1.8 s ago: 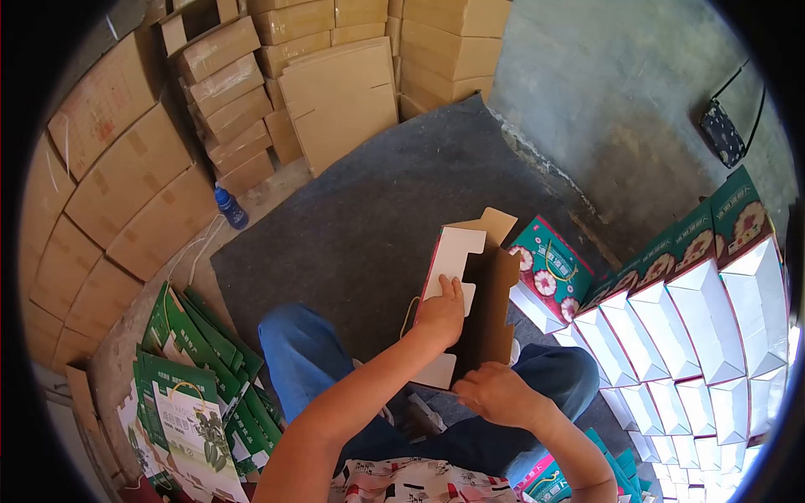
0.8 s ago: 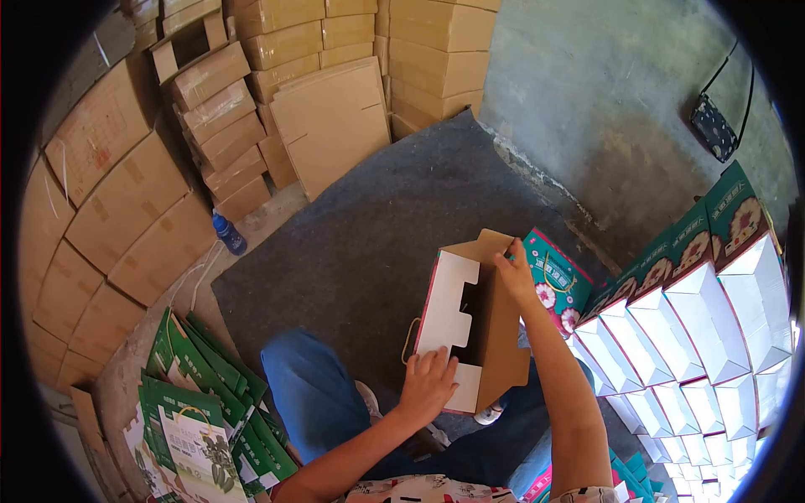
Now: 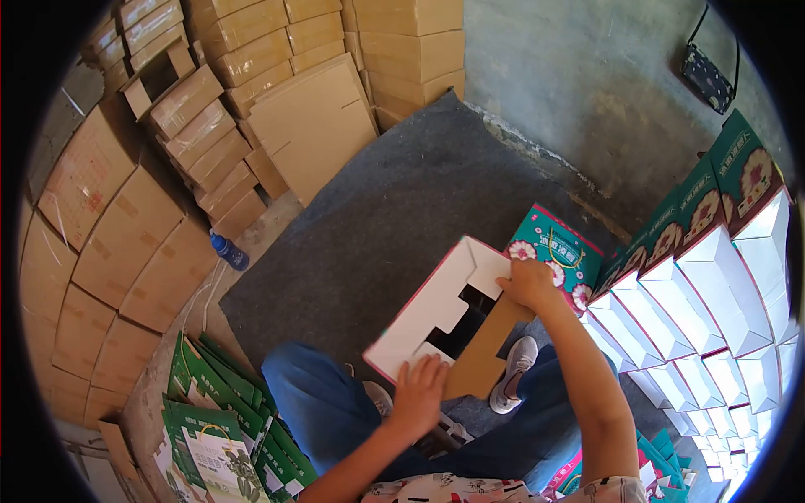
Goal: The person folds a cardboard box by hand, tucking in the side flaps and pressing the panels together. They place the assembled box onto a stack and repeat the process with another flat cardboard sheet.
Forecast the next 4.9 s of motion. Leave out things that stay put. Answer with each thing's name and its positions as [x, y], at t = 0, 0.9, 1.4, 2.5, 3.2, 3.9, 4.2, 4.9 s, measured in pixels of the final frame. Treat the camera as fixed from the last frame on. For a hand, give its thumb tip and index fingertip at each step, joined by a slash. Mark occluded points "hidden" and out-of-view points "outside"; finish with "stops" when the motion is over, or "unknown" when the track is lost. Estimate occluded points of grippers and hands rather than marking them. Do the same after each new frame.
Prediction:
teal and pink cardboard gift box: [450, 321] [454, 331] [455, 333] [465, 352] [435, 318] [445, 338] stops
left hand: [435, 398]/[443, 365] [452, 386]/[431, 355] [454, 389]/[436, 360] [383, 366]/[396, 366] [351, 353]/[366, 348] [379, 342]/[365, 334] [373, 322]/[365, 319] [378, 349]/[371, 342]
right hand: [498, 281]/[518, 274] [501, 354]/[488, 308] [503, 355]/[489, 320] [515, 283]/[513, 290] [520, 283]/[514, 286] [497, 317]/[511, 302] [491, 324]/[501, 300] [501, 329]/[496, 291]

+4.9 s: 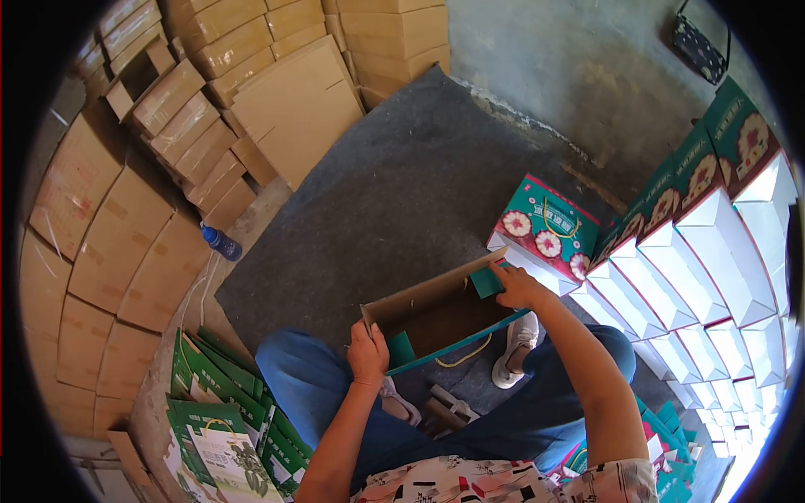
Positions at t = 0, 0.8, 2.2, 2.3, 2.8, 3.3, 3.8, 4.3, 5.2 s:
left hand: [374, 327]/[366, 321] [384, 299]/[359, 287] [418, 320]/[389, 309] [415, 324]/[391, 305] [409, 340]/[400, 308] [421, 335]/[401, 304] [421, 334]/[398, 306] [418, 332]/[400, 304] [411, 346]/[393, 304]
right hand: [499, 300]/[492, 262] [499, 301]/[492, 267] [507, 279]/[508, 257] [511, 281]/[510, 260] [507, 277]/[506, 270] [487, 284]/[484, 265] [497, 278]/[506, 270] [503, 313]/[502, 304] [494, 311]/[498, 300]

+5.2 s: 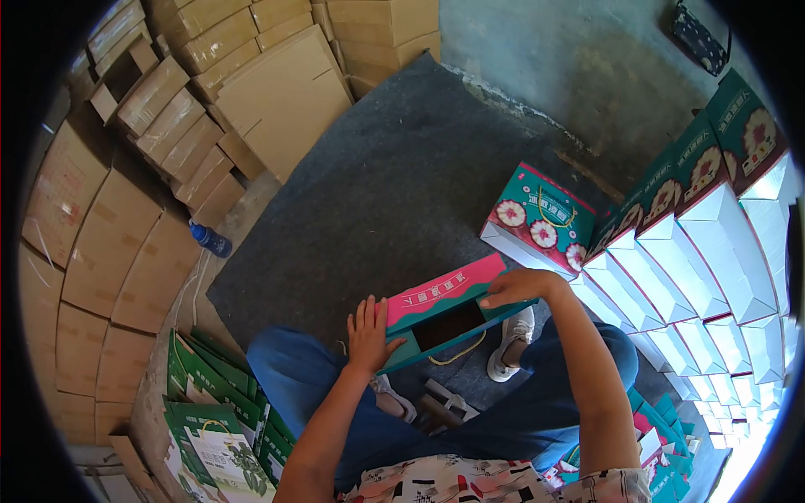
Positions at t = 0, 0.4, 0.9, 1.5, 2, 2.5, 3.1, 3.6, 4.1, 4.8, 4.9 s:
teal and pink cardboard gift box: [447, 314] [441, 316] [434, 312] [429, 294] [426, 286] [423, 277] [509, 216] [543, 209] [552, 200] [557, 205] [557, 205]
left hand: [403, 342]/[383, 300] [390, 333]/[379, 301] [419, 363]/[402, 324] [361, 310]/[341, 305] [418, 353]/[420, 352] [417, 346]/[419, 342] [474, 265]/[480, 265] [533, 226]/[532, 234] [539, 225]/[530, 232] [461, 408]/[460, 393] [454, 414]/[451, 403]
right hand: [488, 307]/[492, 294] [491, 321]/[496, 303] [478, 296]/[492, 267] [460, 305]/[451, 270] [444, 294]/[441, 254] [426, 279]/[429, 238] [523, 176]/[531, 160] [554, 199]/[557, 184] [587, 247]/[586, 235] [579, 421]/[597, 404] [580, 420]/[597, 403]

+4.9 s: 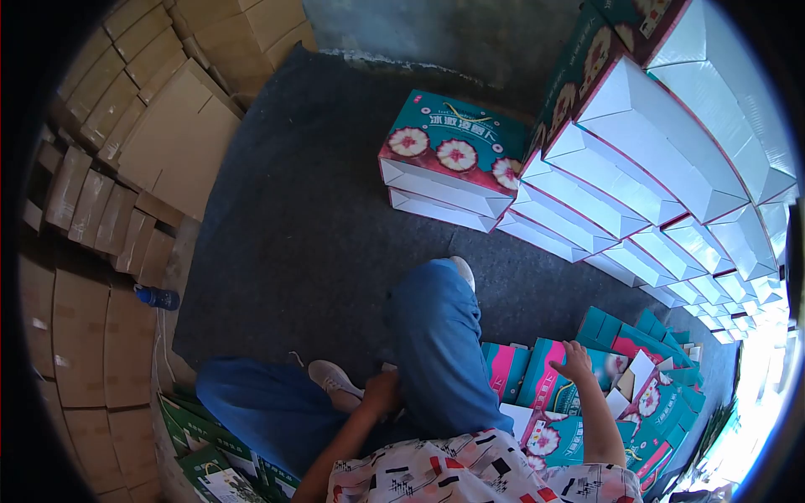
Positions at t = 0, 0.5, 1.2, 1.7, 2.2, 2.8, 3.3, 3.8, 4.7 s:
teal and pink cardboard gift box: [561, 441] [561, 441] [553, 451] [575, 444] [606, 432] [455, 212] [191, 385] [234, 339] [284, 291]
left hand: [406, 395]/[401, 385] [402, 406]/[396, 393] [414, 396]/[402, 388] [413, 398]/[401, 390] [413, 396]/[400, 388] [257, 335]/[206, 296] [216, 307]/[225, 310] unknown
right hand: [552, 364]/[566, 341] [514, 428]/[522, 409] [541, 439]/[552, 427] [509, 427]/[521, 415] [692, 397]/[699, 384] [763, 230]/[744, 209] [158, 293]/[91, 135] unknown

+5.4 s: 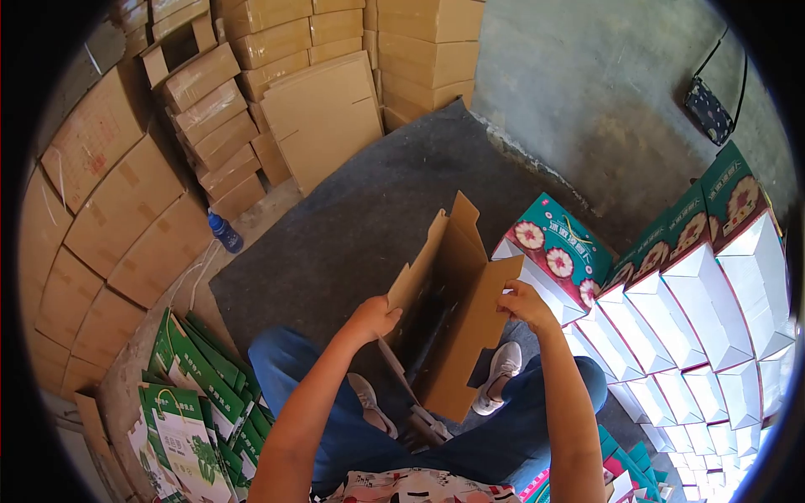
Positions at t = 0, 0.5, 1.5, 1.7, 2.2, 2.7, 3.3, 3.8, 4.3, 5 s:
teal and pink cardboard gift box: [450, 308] [425, 328] [453, 305] [462, 301] [466, 301] [467, 305] [476, 304] [469, 301] [462, 307] [423, 290]
left hand: [401, 311]/[392, 308] [417, 311]/[424, 297] [420, 313]/[414, 265] [428, 328]/[436, 280] [439, 334]/[450, 287] [450, 327]/[455, 287] [459, 345]/[450, 315] [460, 364]/[450, 326] [483, 374]/[472, 348] [385, 319]/[383, 312]
right hand: [498, 297]/[495, 291] [493, 277]/[502, 242] [488, 283]/[496, 293] [500, 272]/[502, 283] [496, 280]/[508, 276] [476, 396]/[485, 388] [469, 359]/[475, 334] [488, 245]/[503, 221] [478, 285]/[485, 281] [478, 275]/[482, 280]

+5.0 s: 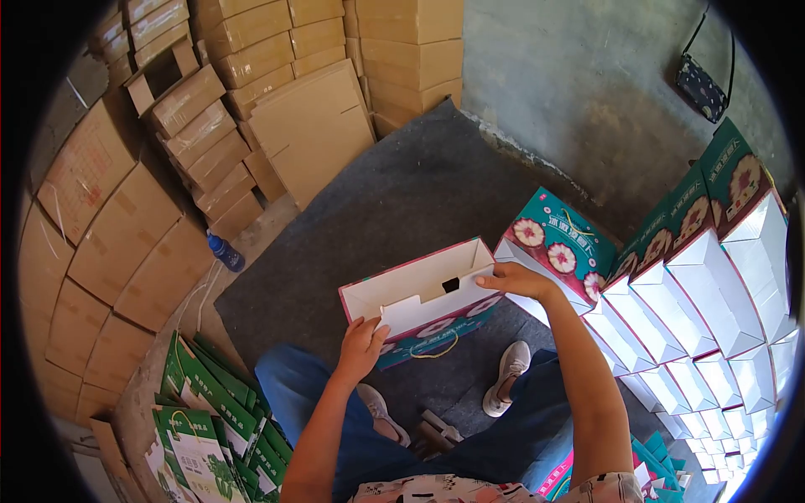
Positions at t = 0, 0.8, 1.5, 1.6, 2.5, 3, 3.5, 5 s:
teal and pink cardboard gift box: [421, 299] [428, 316] [424, 316] [425, 318] [412, 309] [425, 332] [433, 339] [440, 336]
left hand: [386, 331]/[383, 324] [413, 353]/[401, 320] [401, 349]/[384, 319] [377, 331]/[352, 308] [305, 303]/[342, 306] [327, 326]/[351, 321] [342, 310]/[362, 315] [374, 350]/[368, 351]
right hand: [476, 280]/[481, 285] [463, 345]/[461, 306] [467, 324]/[474, 297] [482, 295]/[494, 278] [501, 275]/[487, 279] [507, 296]/[494, 297] [514, 295]/[505, 301] [490, 320]/[491, 300]

